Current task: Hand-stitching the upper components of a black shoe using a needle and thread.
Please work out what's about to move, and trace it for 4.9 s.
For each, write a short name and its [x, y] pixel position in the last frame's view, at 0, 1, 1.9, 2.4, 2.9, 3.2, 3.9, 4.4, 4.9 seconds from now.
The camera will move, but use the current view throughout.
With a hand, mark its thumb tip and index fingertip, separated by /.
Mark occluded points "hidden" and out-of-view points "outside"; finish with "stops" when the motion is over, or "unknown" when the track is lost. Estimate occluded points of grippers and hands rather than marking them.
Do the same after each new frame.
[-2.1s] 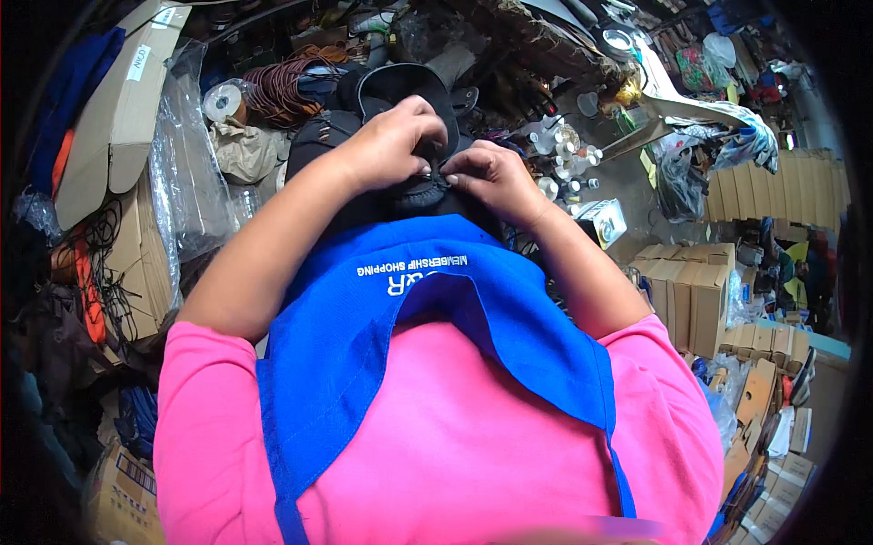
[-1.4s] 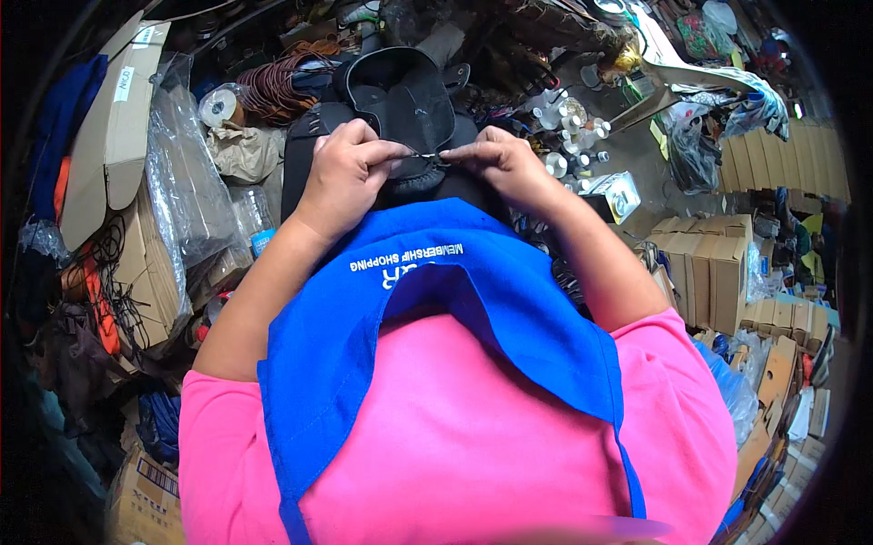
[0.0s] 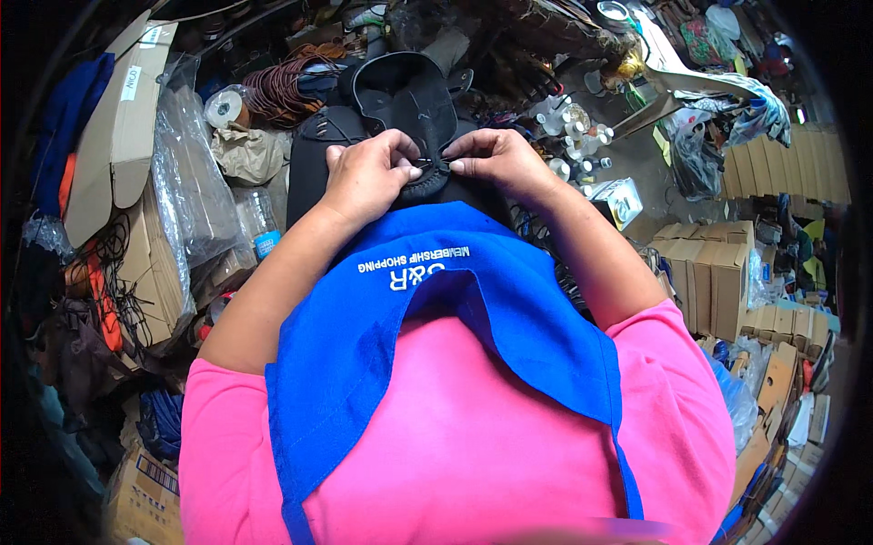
steel sewing needle: [445, 162] [474, 154] [456, 161] [530, 174] [582, 187] [456, 146] [440, 164] hidden hidden
black stitching thread: [434, 166] [458, 174] [438, 165] [444, 166] [450, 167] [459, 156] hidden hidden hidden
left hand: [414, 172]/[412, 160] [419, 168]/[421, 158] [367, 177]/[378, 169] [414, 151]/[420, 159] [180, 163]/[183, 155] [424, 157]/[440, 129] [416, 167]/[436, 155] [413, 169]/[431, 154] [410, 171]/[415, 138]
right hand: [450, 169]/[445, 157] [484, 174]/[488, 173] [491, 164]/[482, 159] [491, 87]/[466, 97] [585, 191]/[579, 179] [485, 151]/[473, 140] [463, 174]/[451, 165] [458, 168]/[450, 169] [450, 173]/[445, 161]

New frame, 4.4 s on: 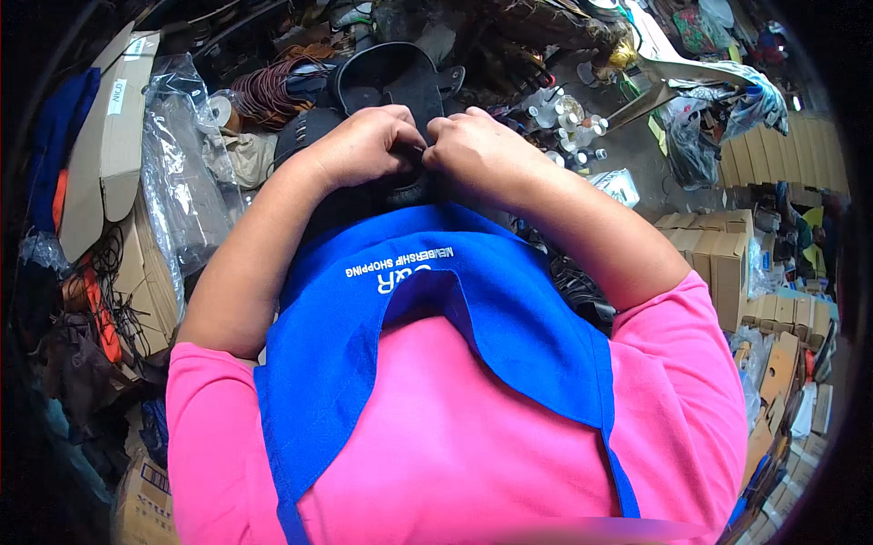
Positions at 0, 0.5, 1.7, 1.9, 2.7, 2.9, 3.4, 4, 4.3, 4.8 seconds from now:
left hand: [402, 168]/[420, 152] [398, 170]/[403, 137] [285, 93]/[295, 98] [410, 148]/[418, 120] [417, 144]/[423, 132] [414, 146]/[422, 135] [423, 144]/[431, 134] [412, 157]/[431, 137] [411, 158]/[430, 137] [415, 150]/[430, 137]
right hand: [447, 166]/[439, 167] [439, 171]/[434, 158] [550, 152]/[541, 137] [446, 162]/[457, 148] [472, 173]/[456, 159] [469, 173]/[452, 160] [472, 164]/[454, 152] [467, 163]/[450, 155] stops

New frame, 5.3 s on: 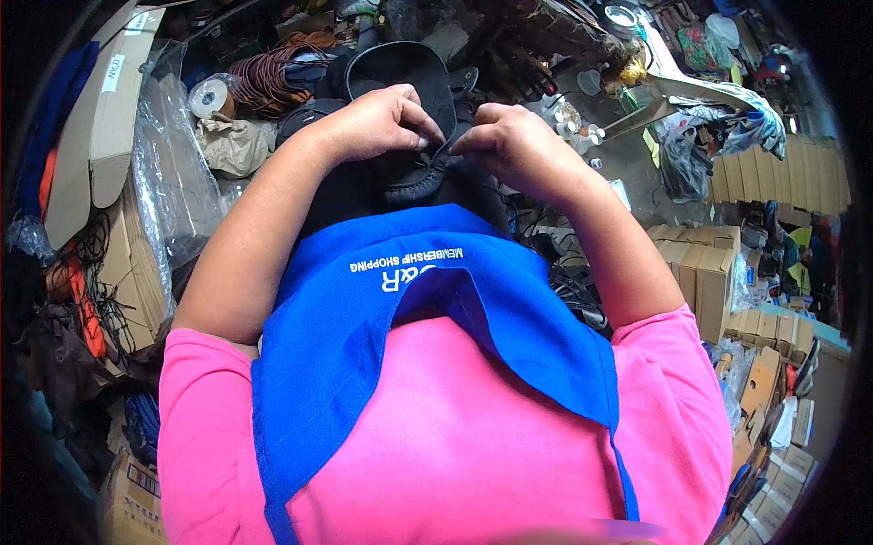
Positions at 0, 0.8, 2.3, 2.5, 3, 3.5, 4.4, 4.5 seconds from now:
left hand: [419, 151]/[439, 142] [414, 157]/[438, 133] [381, 169]/[397, 160] [382, 169]/[398, 160] [382, 167]/[401, 158] [384, 168]/[400, 160] [394, 167]/[405, 161] [397, 175]/[403, 166]
right hand: [474, 164]/[457, 153] [450, 167]/[441, 156] [467, 156]/[445, 155] [466, 158]/[443, 155] [466, 159]/[445, 156] [466, 160]/[446, 156] stops

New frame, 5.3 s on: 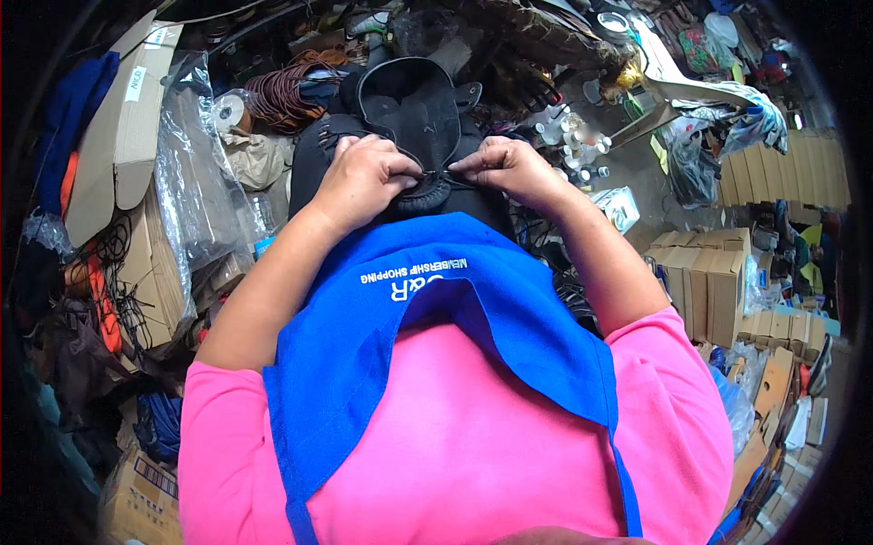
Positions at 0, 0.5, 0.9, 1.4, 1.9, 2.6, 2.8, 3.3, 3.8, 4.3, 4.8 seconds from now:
steel sewing needle: [445, 170] [444, 168] [442, 161] [440, 167] [442, 167] [442, 167] [443, 167] [449, 168] [456, 162] stops
black stitching thread: [458, 185] [459, 183] [458, 176] [452, 181] [457, 182] [458, 184] [459, 185] [452, 181] [450, 177] [447, 174] [452, 162]
left hand: [409, 182]/[415, 176] [409, 174]/[416, 168] [412, 160]/[419, 155] [400, 175]/[409, 170] [393, 178]/[404, 170] [393, 178]/[403, 170] [395, 179]/[406, 171] [404, 182]/[413, 172] [422, 176]/[418, 166] [412, 170]/[410, 162] [416, 171]/[414, 162]
right hand: [470, 179]/[453, 167] [468, 178]/[452, 166] [463, 171]/[448, 163] [461, 177]/[448, 166] [466, 174]/[452, 164] [467, 168]/[452, 164] [467, 170]/[451, 165] [463, 180]/[448, 163] [446, 172]/[449, 163] [468, 175]/[470, 160] [482, 151]/[483, 138]

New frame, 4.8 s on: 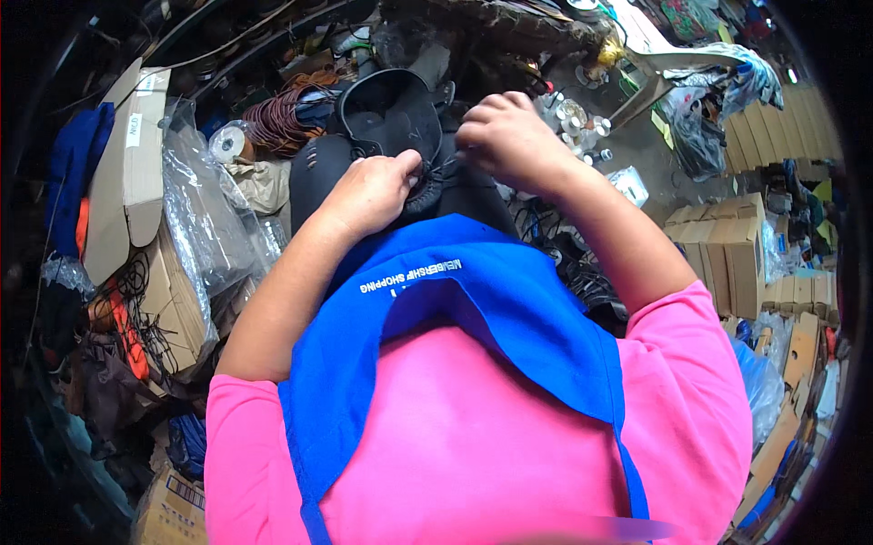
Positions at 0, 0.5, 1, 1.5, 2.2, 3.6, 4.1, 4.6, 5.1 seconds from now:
steel sewing needle: [448, 164] [443, 170] [438, 176] [467, 154] [434, 173] hidden hidden hidden hidden
black stitching thread: [442, 166] [428, 173] [414, 188] [436, 176] hidden [408, 180] [413, 178] [420, 174] [384, 197]
left hand: [409, 180]/[406, 171] [332, 204]/[337, 195] [306, 170]/[311, 170] [345, 167]/[346, 142] [412, 178]/[423, 166] [324, 220]/[326, 203] [308, 96]/[315, 129] [256, 172]/[258, 155] [362, 128]/[335, 125]
right hand: [469, 151]/[468, 138] [491, 162]/[490, 157] [457, 178]/[471, 175] [489, 159]/[478, 150] [452, 176]/[442, 169] [534, 132]/[518, 142] [495, 202]/[516, 210] [545, 162]/[532, 155] [434, 118]/[430, 119]

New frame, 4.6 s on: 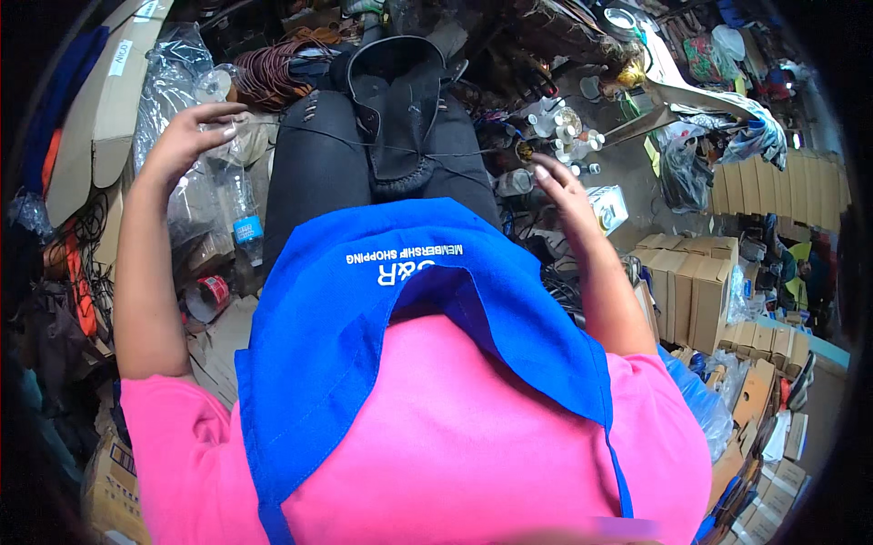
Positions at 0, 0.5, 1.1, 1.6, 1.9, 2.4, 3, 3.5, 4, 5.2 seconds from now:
black leather shoe upper: [400, 114] [390, 118] [378, 115] [392, 113] stops
steel sewing needle: hidden hidden hidden hidden hidden hidden hidden [450, 163] [438, 160] [433, 155]
black stitching thread: [428, 154] [386, 171] [386, 171] [401, 172] [410, 173] [424, 174] [410, 169] [399, 159] [390, 158] [389, 154]
left hand: [238, 119]/[245, 101] [360, 92]/[331, 85] [331, 92]/[312, 79] [409, 135]/[421, 120] [424, 149]/[426, 139] [428, 148]/[419, 142] [424, 143]/[424, 134] [410, 156]/[433, 137] [402, 162]/[433, 140] [409, 162]/[436, 141]
right hand: [541, 166]/[528, 156] [440, 98]/[435, 97] [399, 149]/[417, 127] [426, 172]/[451, 172] [425, 177]/[438, 172] [442, 191]/[465, 186] [440, 184]/[471, 190] [478, 180]/[471, 167] [472, 169]/[458, 158] [466, 154]/[448, 151]

